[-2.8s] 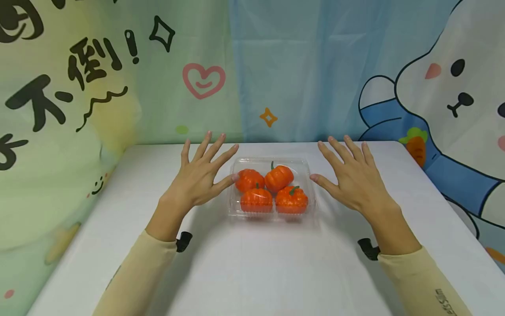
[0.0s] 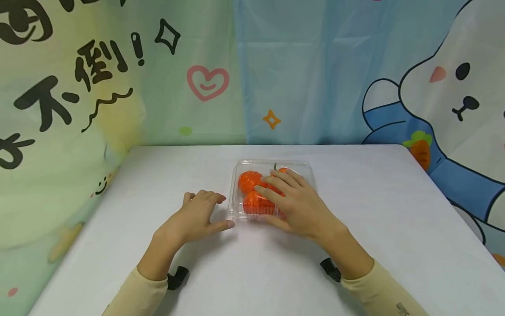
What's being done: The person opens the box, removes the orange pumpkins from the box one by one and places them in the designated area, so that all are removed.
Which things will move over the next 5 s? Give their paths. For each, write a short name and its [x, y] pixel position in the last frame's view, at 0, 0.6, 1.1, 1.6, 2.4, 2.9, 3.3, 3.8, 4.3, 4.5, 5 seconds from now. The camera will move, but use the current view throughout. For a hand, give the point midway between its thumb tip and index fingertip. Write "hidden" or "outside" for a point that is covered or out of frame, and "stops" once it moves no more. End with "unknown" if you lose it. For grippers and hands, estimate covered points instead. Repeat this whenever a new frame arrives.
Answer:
clear plastic clamshell box: [273, 190] [274, 190] [274, 189] [275, 188] [277, 187] [272, 180] [270, 175] [275, 175] [275, 176] [274, 176] [279, 182]
left hand: [236, 210] [235, 214] [234, 215] [235, 216] [235, 211] [236, 209] [241, 204] [248, 204] [242, 205] [240, 206] [239, 210]
right hand: [265, 202] [252, 213] [252, 215] [252, 211] [253, 206] [256, 203] [256, 199] [254, 196] [255, 195] [254, 197] [258, 180]

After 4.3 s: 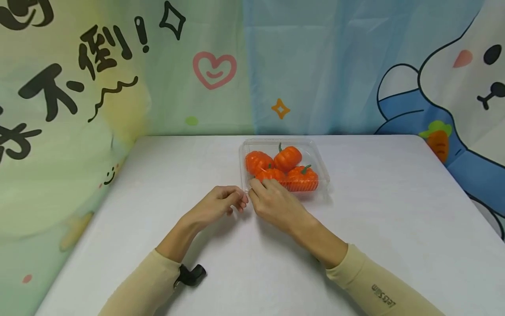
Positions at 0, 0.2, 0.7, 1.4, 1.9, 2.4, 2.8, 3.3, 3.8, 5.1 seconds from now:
left hand: [250, 198] [248, 199] [247, 203] [241, 195] [249, 193] [248, 194] [247, 196] [248, 207] [249, 211] [247, 214]
right hand: [263, 188] [263, 190] [267, 173] [304, 178] [305, 181] [314, 181] [330, 167] [331, 135] [327, 115] [315, 147]

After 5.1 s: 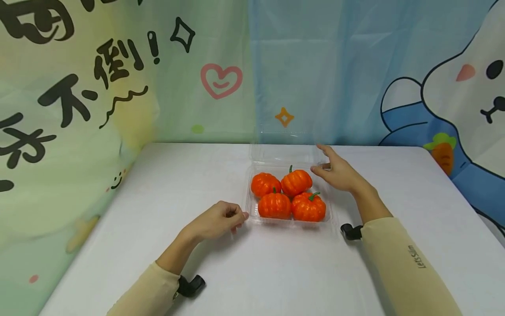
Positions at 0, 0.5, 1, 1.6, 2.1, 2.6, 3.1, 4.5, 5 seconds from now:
small orange pumpkin: [297, 183] [297, 183] [297, 183] [296, 183] [296, 183] [296, 178] [313, 167] [353, 168] [362, 170]
left hand: [249, 221] [250, 222] [251, 218] [247, 208] [249, 210] stops
right hand: [317, 156] [316, 161] [314, 158] [303, 176] [301, 180] [303, 175] [319, 167] [361, 170] [371, 172]

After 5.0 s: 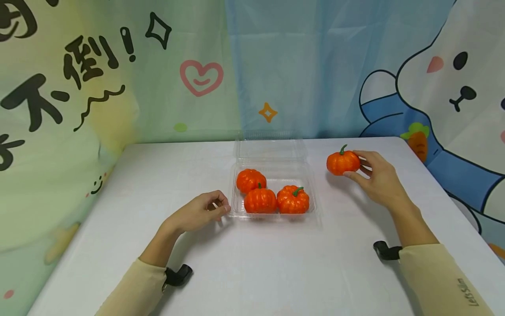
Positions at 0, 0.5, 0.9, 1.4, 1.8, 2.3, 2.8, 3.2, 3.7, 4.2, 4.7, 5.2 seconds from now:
small orange pumpkin: [343, 162] [348, 165] [348, 169] [350, 171] stops
right hand: [352, 164] [358, 165] [359, 168] [360, 170] [361, 174] [362, 174] [357, 168] [351, 162] [334, 162] [317, 170] [305, 178] [297, 187]

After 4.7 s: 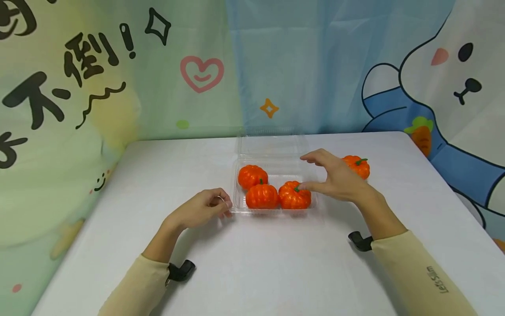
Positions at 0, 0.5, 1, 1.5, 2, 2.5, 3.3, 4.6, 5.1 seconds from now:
small orange pumpkin: [295, 196] [295, 196] [295, 196] [294, 195] [295, 188] [296, 182] [310, 172] [362, 165] [380, 158]
right hand: [306, 174] [298, 183] [299, 191] [298, 192] [296, 188] [299, 182] [313, 173] [367, 162] [385, 155]

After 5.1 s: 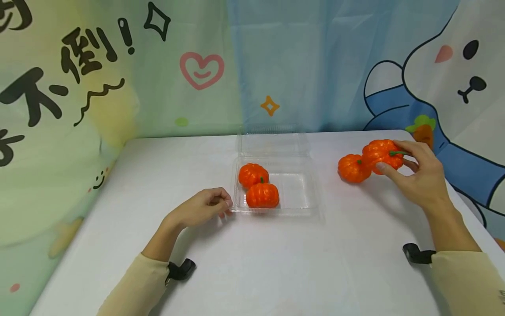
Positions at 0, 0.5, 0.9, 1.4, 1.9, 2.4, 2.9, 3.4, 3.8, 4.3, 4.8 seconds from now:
small orange pumpkin: [383, 157] [400, 156] [400, 162] [395, 169] [392, 174] stops
right hand: [388, 154] [406, 151] [406, 156] [401, 161] [396, 167] [395, 161] [395, 146] [375, 147] [354, 149] [330, 151] [308, 156]

